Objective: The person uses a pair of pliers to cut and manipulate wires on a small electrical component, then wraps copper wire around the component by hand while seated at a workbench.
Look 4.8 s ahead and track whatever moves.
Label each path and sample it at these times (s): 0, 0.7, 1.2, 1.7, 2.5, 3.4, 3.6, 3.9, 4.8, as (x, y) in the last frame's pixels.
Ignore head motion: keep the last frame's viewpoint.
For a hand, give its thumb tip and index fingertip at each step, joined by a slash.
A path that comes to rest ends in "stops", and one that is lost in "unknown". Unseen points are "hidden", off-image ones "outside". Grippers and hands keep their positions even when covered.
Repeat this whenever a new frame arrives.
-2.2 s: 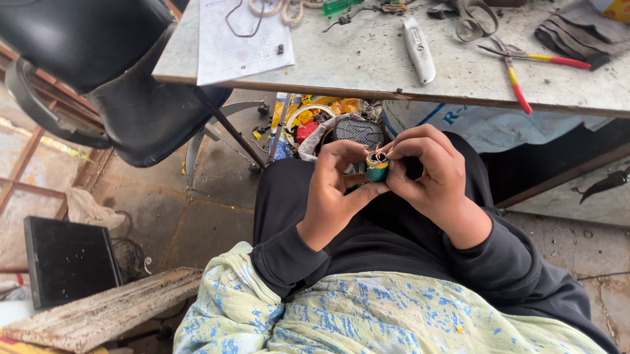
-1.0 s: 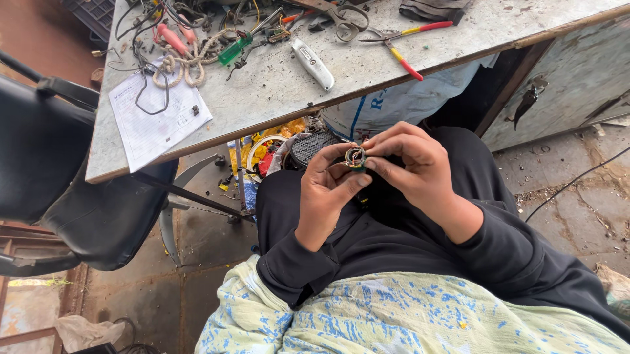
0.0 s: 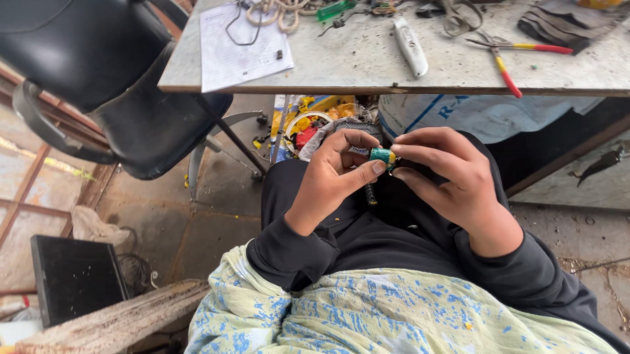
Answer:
small green coil component: (382, 158) (355, 161) (357, 165) (352, 160) (365, 167) (371, 166) (377, 173) (376, 171) (374, 160)
left hand: (378, 166)/(375, 144) (363, 172)/(355, 149) (369, 175)/(359, 153) (355, 160)/(355, 143) (374, 181)/(372, 156) (380, 182)/(374, 160) (384, 191)/(381, 173) (380, 188)/(381, 164) (366, 164)/(370, 142)
right hand: (399, 170)/(401, 146) (376, 167)/(372, 159) (370, 172)/(371, 157) (369, 169)/(368, 160) (371, 176)/(380, 164) (387, 164)/(392, 156) (388, 170)/(398, 161) (388, 170)/(396, 164) (379, 170)/(400, 171)

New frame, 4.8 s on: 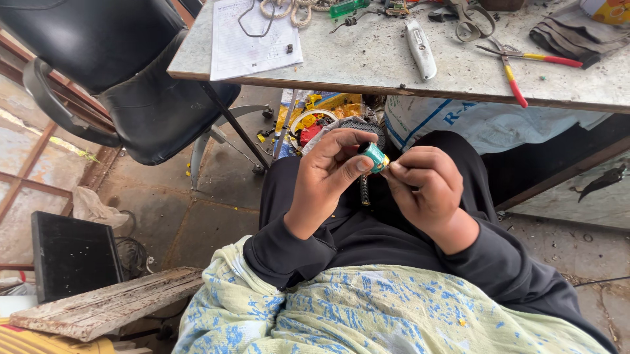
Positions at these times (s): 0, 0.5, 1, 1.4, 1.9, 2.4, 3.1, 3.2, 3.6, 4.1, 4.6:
small green coil component: (374, 157) (389, 158) (437, 172) (472, 184) (509, 200) (522, 216) (519, 215) (520, 208) (512, 205) (495, 206) (474, 183)
left hand: (367, 161)/(371, 139) (389, 171)/(387, 143) (437, 193)/(448, 168) (467, 201)/(486, 179) (502, 217)/(527, 189) (516, 228)/(545, 206) (502, 227)/(534, 204) (504, 221)/(537, 196) (508, 222)/(532, 193) (491, 220)/(520, 198) (466, 196)/(487, 172)
right hand: (380, 168)/(399, 169) (407, 171)/(412, 158) (452, 175)/(465, 166) (485, 187)/(499, 185) (534, 215)/(552, 205) (523, 214)/(550, 224) (577, 227)/(579, 222) (545, 230)/(558, 222) (521, 221)/(537, 215) (503, 205)/(521, 204) (491, 184)/(503, 180)

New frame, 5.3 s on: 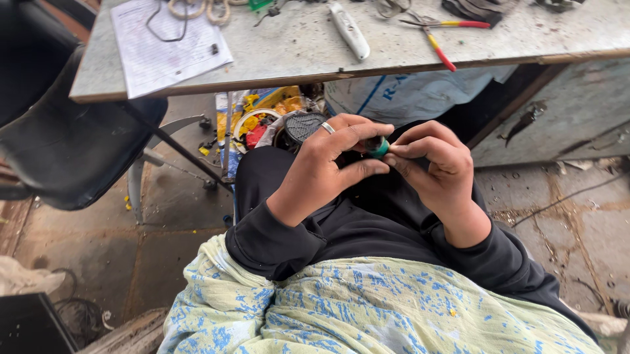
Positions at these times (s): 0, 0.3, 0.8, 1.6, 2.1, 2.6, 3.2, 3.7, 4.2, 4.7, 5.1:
small green coil component: (378, 147) (357, 166) (316, 147) (350, 155) (348, 155) (351, 151) (369, 126) (363, 116) (364, 119) stops
pliers with red and yellow handles: (437, 32) (437, 32) (437, 32) (437, 32) (437, 32) (439, 77) (433, 119) (407, 129) (403, 134) stops
left hand: (383, 166)/(387, 130) (356, 180)/(357, 153) (300, 153)/(302, 137) (349, 169)/(356, 144) (342, 159)/(356, 143) (346, 151)/(358, 138) (364, 135)/(368, 112) (364, 133)/(359, 105) (364, 135)/(359, 109) (364, 140)/(354, 111) (366, 138)/(354, 114)
right hand: (387, 158)/(397, 150) (387, 134)/(392, 132) (348, 148)/(345, 137) (362, 150)/(367, 148) (397, 72)/(429, 30) (436, 105)/(454, 59) (432, 149)/(452, 97) (403, 158)/(420, 111) (399, 162)/(410, 119) (391, 170)/(411, 120) (399, 161)/(410, 124)

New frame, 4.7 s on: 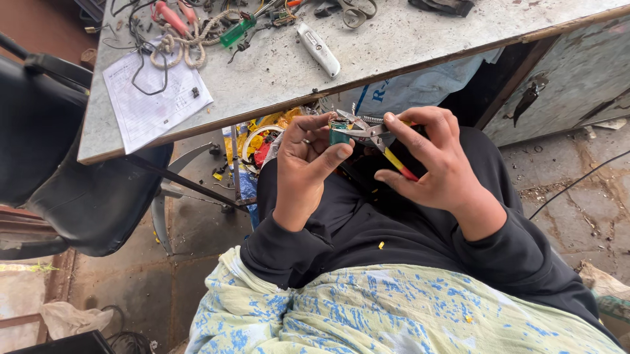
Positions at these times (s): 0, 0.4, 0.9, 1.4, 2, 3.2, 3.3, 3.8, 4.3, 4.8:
small green coil component: (340, 133) (342, 132) (323, 125) (305, 144) (256, 163) (299, 170) (307, 166) (359, 160) (394, 169) (386, 166)
pliers with red and yellow handles: (382, 138) (386, 139) (372, 147) (334, 159) (295, 172) (373, 23) stops
left hand: (345, 149)/(331, 121) (349, 146)/(332, 125) (338, 144)/(315, 107) (323, 158)/(293, 134) (274, 174)/(248, 162) (307, 181)/(294, 157) (316, 180)/(307, 151) (362, 175)/(364, 144) (393, 185)/(392, 153) (387, 190)/(379, 172)
right hand: (382, 171)/(389, 120) (390, 160)/(390, 123) (372, 183)/(383, 124) (345, 200)/(344, 138) (313, 190)/(301, 152) (326, 171)/(306, 153) (331, 172)/(320, 159) (379, 171)/(381, 162) (412, 177)/(422, 162) (403, 169)/(409, 158)

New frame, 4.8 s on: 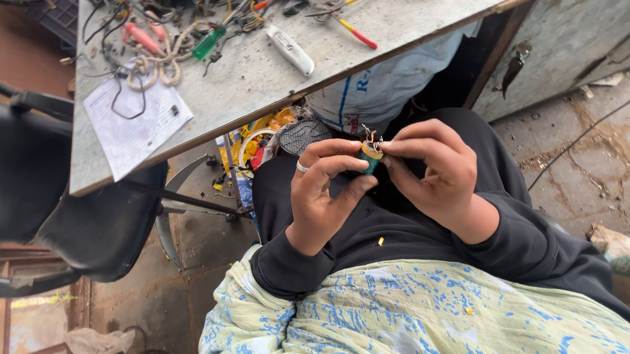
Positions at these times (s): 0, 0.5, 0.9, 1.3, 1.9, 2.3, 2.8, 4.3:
small green coil component: (369, 156) (335, 159) (315, 175) (295, 179) (280, 174) (293, 177) (327, 167) (343, 152)
left hand: (373, 180)/(362, 163) (337, 178)/(324, 167) (324, 190)/(303, 175) (298, 191)/(290, 167) (287, 187)/(271, 168) (304, 188)/(282, 170) (334, 180)/(324, 156) (331, 148)/(350, 134)
right hand: (387, 157)/(390, 146) (347, 160)/(353, 154) (321, 165)/(330, 158) (307, 168)/(307, 161) (295, 176)/(290, 163) (312, 175)/(311, 167) (344, 150)/(344, 148) (371, 131)/(368, 129)

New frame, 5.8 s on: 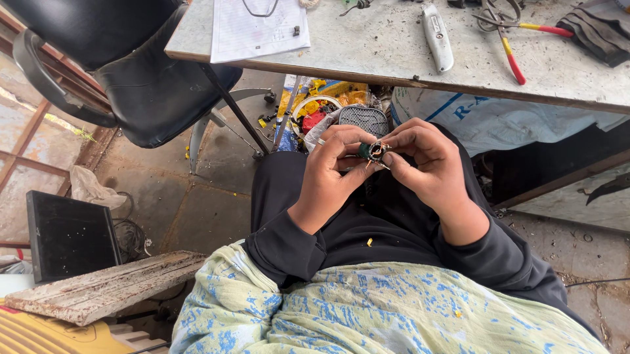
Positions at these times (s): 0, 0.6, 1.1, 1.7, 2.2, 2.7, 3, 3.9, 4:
small green coil component: (372, 151) (377, 144) (370, 147) (376, 157) (370, 150) (373, 148) (373, 145) (373, 164) (376, 165)
left hand: (377, 164)/(369, 140) (374, 162)/(379, 124) (369, 158)/(377, 134) (377, 174)/(380, 146) (371, 164)/(373, 135) (373, 164)/(388, 143) (366, 159)/(378, 142) (373, 173)/(379, 146) (375, 174)/(383, 145)
right hand: (388, 157)/(386, 148) (386, 156)/(391, 136) (383, 161)/(388, 146) (385, 171)/(396, 163) (389, 163)/(387, 149) (390, 157)/(385, 148) (386, 156)/(390, 145) (391, 168)/(394, 161) (393, 165)/(397, 159)

